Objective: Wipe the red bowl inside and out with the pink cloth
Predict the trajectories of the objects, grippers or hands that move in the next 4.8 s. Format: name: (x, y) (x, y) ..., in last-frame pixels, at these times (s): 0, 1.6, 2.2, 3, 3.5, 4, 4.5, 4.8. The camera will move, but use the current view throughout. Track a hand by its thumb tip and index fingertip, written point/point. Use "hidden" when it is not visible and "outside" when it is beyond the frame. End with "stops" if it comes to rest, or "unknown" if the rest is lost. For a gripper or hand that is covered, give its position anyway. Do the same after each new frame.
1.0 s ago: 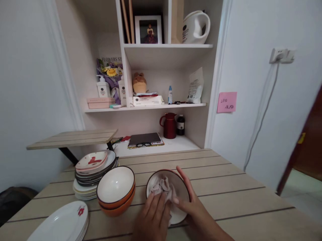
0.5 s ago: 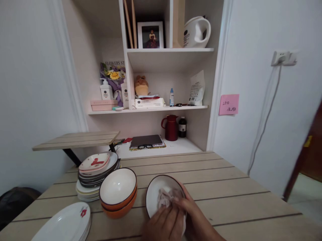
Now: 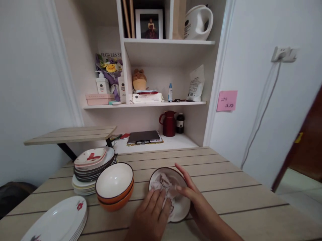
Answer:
red bowl with white interior: (170, 193) hidden (164, 190) (172, 192) (162, 188) (171, 192) (168, 192) (172, 199)
left hand: (167, 214)/(171, 201) (162, 212)/(166, 200) (174, 219)/(179, 210) (173, 212)/(173, 205) (166, 215)/(171, 201) (175, 215)/(176, 207) (166, 210)/(168, 202) (170, 222)/(172, 212)

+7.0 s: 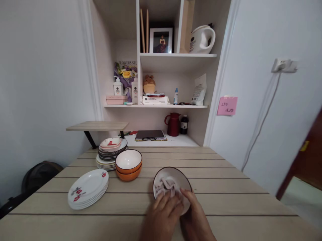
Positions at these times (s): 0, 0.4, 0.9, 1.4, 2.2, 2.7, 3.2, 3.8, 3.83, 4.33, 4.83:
pink cloth: (168, 188) (160, 184) (167, 190) (159, 187) (162, 188) (164, 190) (160, 189) (166, 191) (165, 191) (162, 186) (164, 188)
left hand: (179, 216)/(183, 203) (165, 207)/(170, 198) (183, 215)/(185, 201) (166, 211)/(170, 201) (170, 210)/(172, 203) (174, 213)/(178, 202) (164, 213)/(170, 203) (180, 221)/(182, 208) (178, 221)/(180, 209) (164, 213)/(168, 203) (172, 213)/(176, 200)
right hand: (180, 189)/(179, 183) (174, 191)/(177, 175) (177, 193)/(180, 181) (175, 192)/(178, 176) (177, 190)/(177, 179) (174, 193)/(179, 177) (174, 193)/(176, 176) (180, 191)/(180, 176) (180, 192)/(180, 176) (178, 192)/(181, 175) (179, 192)/(179, 177)

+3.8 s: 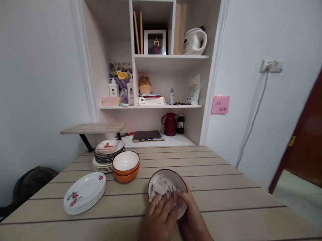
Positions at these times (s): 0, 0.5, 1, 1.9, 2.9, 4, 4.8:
pink cloth: (163, 191) (159, 186) (161, 187) (159, 188) (164, 195) (172, 192) (164, 188)
left hand: (176, 219)/(178, 207) (162, 212)/(166, 203) (170, 212)/(174, 199) (165, 202)/(173, 183) (166, 209)/(170, 197) (180, 215)/(182, 201) (167, 212)/(170, 200)
right hand: (177, 190)/(177, 175) (175, 191)/(178, 174) (176, 191)/(176, 176) (176, 188)/(176, 176) (178, 185)/(178, 172) (182, 186)/(181, 173) (178, 190)/(180, 173)

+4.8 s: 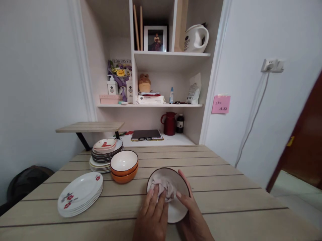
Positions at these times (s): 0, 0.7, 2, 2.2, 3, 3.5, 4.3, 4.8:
red bowl with white interior: (169, 194) (166, 198) (170, 189) (170, 189) (170, 190) (168, 192) (170, 189) (170, 187)
pink cloth: (163, 189) (165, 198) (171, 191) (168, 196) (168, 193) (167, 195) (167, 196) (171, 189)
left hand: (165, 214)/(169, 202) (172, 222)/(173, 214) (176, 215)/(180, 203) (166, 220)/(171, 207) (148, 207)/(161, 194) (148, 201)/(155, 208) (163, 216)/(157, 189) (169, 210)/(175, 185)

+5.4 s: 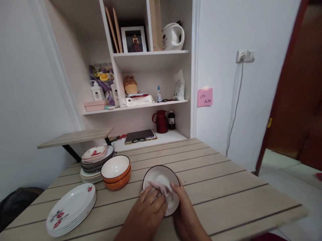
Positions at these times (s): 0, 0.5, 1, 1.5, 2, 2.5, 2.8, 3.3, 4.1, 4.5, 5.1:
red bowl with white interior: (162, 190) (162, 191) (160, 194) (159, 198) (161, 196) (162, 195) (161, 194) (156, 189) (158, 196) (156, 193) (159, 198)
pink cloth: (159, 191) (157, 196) (160, 198) (153, 198) (159, 190) (156, 191) (153, 190) (154, 189) (155, 191) (155, 190) (158, 196)
left hand: (166, 210)/(169, 203) (165, 217)/(170, 202) (171, 217)/(175, 204) (162, 221)/(165, 210) (176, 210)/(175, 196) (162, 219)/(166, 209) (160, 212)/(163, 202) (163, 210)/(166, 198) (160, 216)/(164, 205) (161, 217)/(167, 203) (169, 226)/(173, 209)
right hand: (170, 185)/(170, 178) (169, 187)/(172, 171) unknown

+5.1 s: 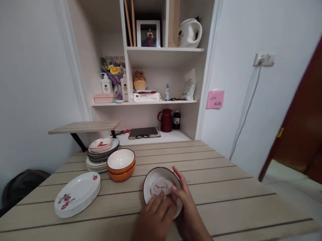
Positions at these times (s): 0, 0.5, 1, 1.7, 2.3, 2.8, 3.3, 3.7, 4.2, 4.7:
red bowl with white interior: (163, 193) (163, 194) (163, 187) (162, 186) (159, 176) (162, 181) (160, 175) (164, 180) (163, 179) (157, 171)
pink cloth: (163, 190) (159, 187) (159, 183) (158, 182) (159, 174) (158, 176) (158, 172) (161, 175) (159, 173) (156, 172)
left hand: (173, 220)/(177, 204) (163, 211)/(166, 203) (166, 208)/(171, 197) (163, 200)/(166, 197) (164, 192)/(169, 184) (162, 190)/(166, 185) (159, 196)/(166, 185) (164, 197)/(167, 189) (160, 195)/(166, 186) (158, 190)/(163, 183)
right hand: (174, 185)/(174, 169) (171, 187)/(175, 168) (168, 185)/(175, 167) (168, 179)/(164, 164) (164, 177)/(165, 164) (169, 176)/(169, 163) (165, 178)/(171, 159) (171, 173)/(171, 162) (170, 175)/(174, 157) (180, 165)/(165, 160)

